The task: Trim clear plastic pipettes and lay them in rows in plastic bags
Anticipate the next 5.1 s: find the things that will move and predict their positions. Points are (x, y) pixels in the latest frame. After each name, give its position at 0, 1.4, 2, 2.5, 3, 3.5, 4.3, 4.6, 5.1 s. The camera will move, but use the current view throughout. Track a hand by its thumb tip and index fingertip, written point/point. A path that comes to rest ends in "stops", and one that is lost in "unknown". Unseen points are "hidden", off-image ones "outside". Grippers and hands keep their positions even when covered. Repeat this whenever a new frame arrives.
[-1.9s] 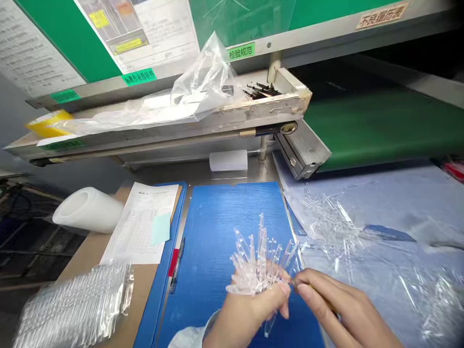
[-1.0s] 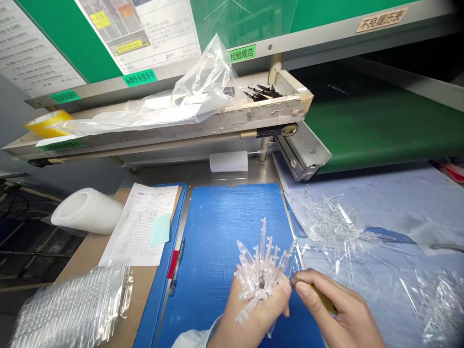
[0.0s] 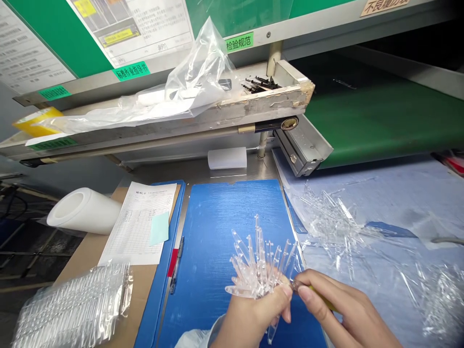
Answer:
bunch of clear plastic pipettes: (257, 272) (263, 285) (262, 263) (260, 258) (257, 253) (254, 246) (259, 267) (254, 265) (256, 270)
yellow and black utility knife: hidden (354, 266) (454, 213) (357, 181) (359, 214) (319, 307) (330, 259) (325, 296) (322, 296)
clear plastic pipette: hidden hidden hidden hidden (335, 196) (293, 295) (288, 293) (278, 283) (280, 283)
left hand: (291, 281)/(289, 294) (295, 294)/(291, 301) (293, 270)/(287, 275) unknown

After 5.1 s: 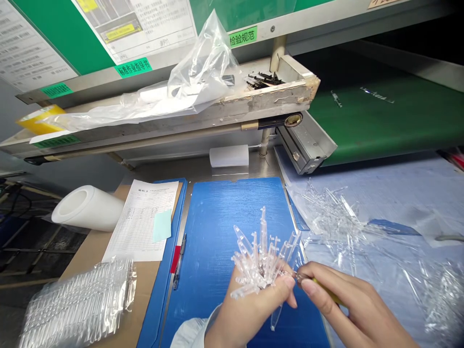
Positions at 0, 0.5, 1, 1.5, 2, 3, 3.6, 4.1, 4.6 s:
bunch of clear plastic pipettes: (260, 266) (263, 268) (259, 267) (268, 265) (261, 250) (260, 253) (277, 257) (243, 245) (237, 250)
yellow and black utility knife: (326, 292) (328, 292) (326, 284) (330, 271) (346, 235) (359, 252) (359, 278) (429, 284) (392, 275)
clear plastic pipette: hidden hidden hidden hidden hidden hidden (330, 264) (340, 244) (326, 261)
left hand: (294, 276)/(294, 287) (295, 277)/(297, 287) (295, 274)/(292, 297) (305, 280)/(297, 293) (291, 265)/(283, 253) (290, 265)/(282, 263) (316, 271)/(314, 274) (281, 245)/(280, 253) (264, 240)/(262, 247)
right hand: (300, 284)/(300, 305) (301, 287)/(305, 312) (300, 279)/(299, 298) (310, 256)/(328, 272) (315, 221)/(319, 225) (320, 241)/(322, 241) (333, 249)/(324, 259) (358, 248)/(358, 250) unknown

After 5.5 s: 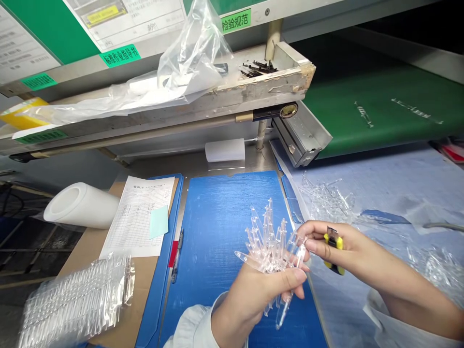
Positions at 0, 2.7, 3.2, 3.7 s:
yellow and black utility knife: (334, 250) (406, 176) (380, 161) (334, 206)
clear plastic pipette: hidden (372, 146) (344, 170) (305, 204)
right hand: (301, 241)/(298, 246) (367, 168)/(371, 164) (340, 165)/(341, 159) (302, 192)/(305, 199)

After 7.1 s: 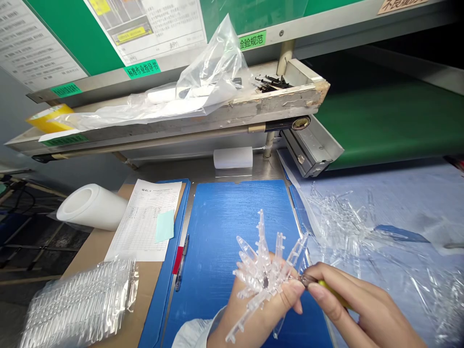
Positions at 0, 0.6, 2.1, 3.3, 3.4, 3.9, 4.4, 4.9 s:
bunch of clear plastic pipettes: (262, 274) (271, 290) hidden (274, 272) (275, 274) (277, 279) (275, 278) (278, 273)
yellow and black utility knife: (331, 293) (397, 273) (382, 222) (345, 297) (348, 302) (348, 304) (338, 294) (338, 282)
clear plastic pipette: hidden hidden (345, 214) (301, 294) (301, 296) (303, 295) (300, 290) hidden
left hand: (304, 281)/(299, 293) (313, 296)/(302, 314) unknown
right hand: (308, 285)/(306, 302) (366, 243)/(358, 250) (342, 201)/(346, 212) (325, 274)/(318, 291) (319, 290)/(318, 310) (317, 298)/(319, 320) (319, 286)/(314, 297) (305, 273)/(310, 289)

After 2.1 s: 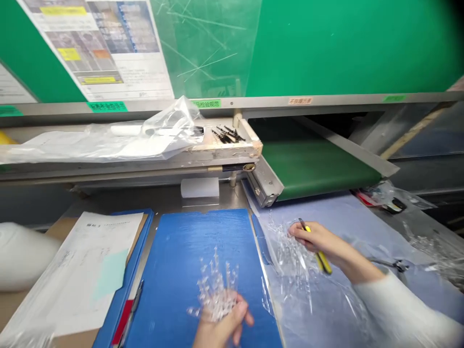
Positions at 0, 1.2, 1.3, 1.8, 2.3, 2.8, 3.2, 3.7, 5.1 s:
bunch of clear plastic pipettes: hidden (226, 320) (226, 323) (227, 329) (225, 328) (232, 319) (221, 310) (224, 309) (224, 315)
yellow and black utility knife: (315, 247) (284, 335) (287, 340) (287, 343) (281, 333) (281, 319) (325, 304) (308, 290) (284, 306)
clear plastic pipette: (291, 242) (249, 342) (248, 344) (249, 344) (246, 338) hidden hidden hidden hidden
right hand: (288, 230)/(292, 240) (268, 313)/(266, 334) (264, 333)/outside (264, 343)/outside (265, 328)/(263, 341) (254, 315)/(261, 332) (294, 277)/(296, 284) (283, 270)/(282, 272) (271, 269)/(261, 270)

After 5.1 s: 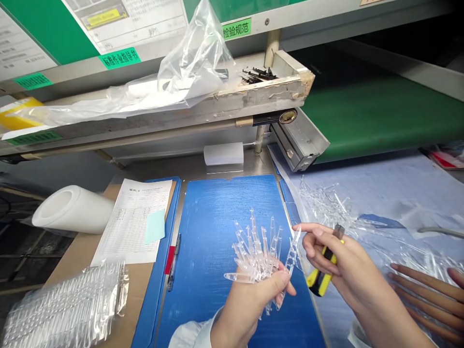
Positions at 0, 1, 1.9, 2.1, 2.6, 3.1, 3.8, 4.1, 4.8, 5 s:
bunch of clear plastic pipettes: (258, 263) (236, 248) (255, 258) (257, 261) (257, 264) (260, 268) (269, 254) (269, 250) (292, 264) (278, 257)
yellow and black utility knife: (325, 262) (390, 283) (327, 276) (322, 281) (321, 281) (353, 256) (363, 231) (418, 219) (365, 257) (367, 259)
clear plastic pipette: (289, 264) (323, 252) (279, 269) (281, 270) (281, 271) (283, 281) hidden hidden hidden hidden
clear plastic pipette: hidden hidden hidden hidden hidden hidden hidden hidden (325, 298) (317, 283)
left hand: (292, 268)/(284, 272) (269, 248)/(263, 255) (288, 263)/(288, 267) (289, 268)/(290, 281) (291, 266)/(290, 281) (294, 281)/(290, 288) (291, 266)/(292, 262) (295, 261)/(292, 266) (342, 293)/(330, 297) (308, 266)/(300, 271)
right hand: (311, 227)/(296, 228) (333, 251)/(331, 252) (305, 262)/(300, 274) (295, 277)/(295, 292) (294, 276)/(293, 289) (307, 264)/(314, 270) (349, 222)/(348, 230) (392, 209)/(388, 220) (324, 252)/(353, 271) (332, 237)/(354, 260)

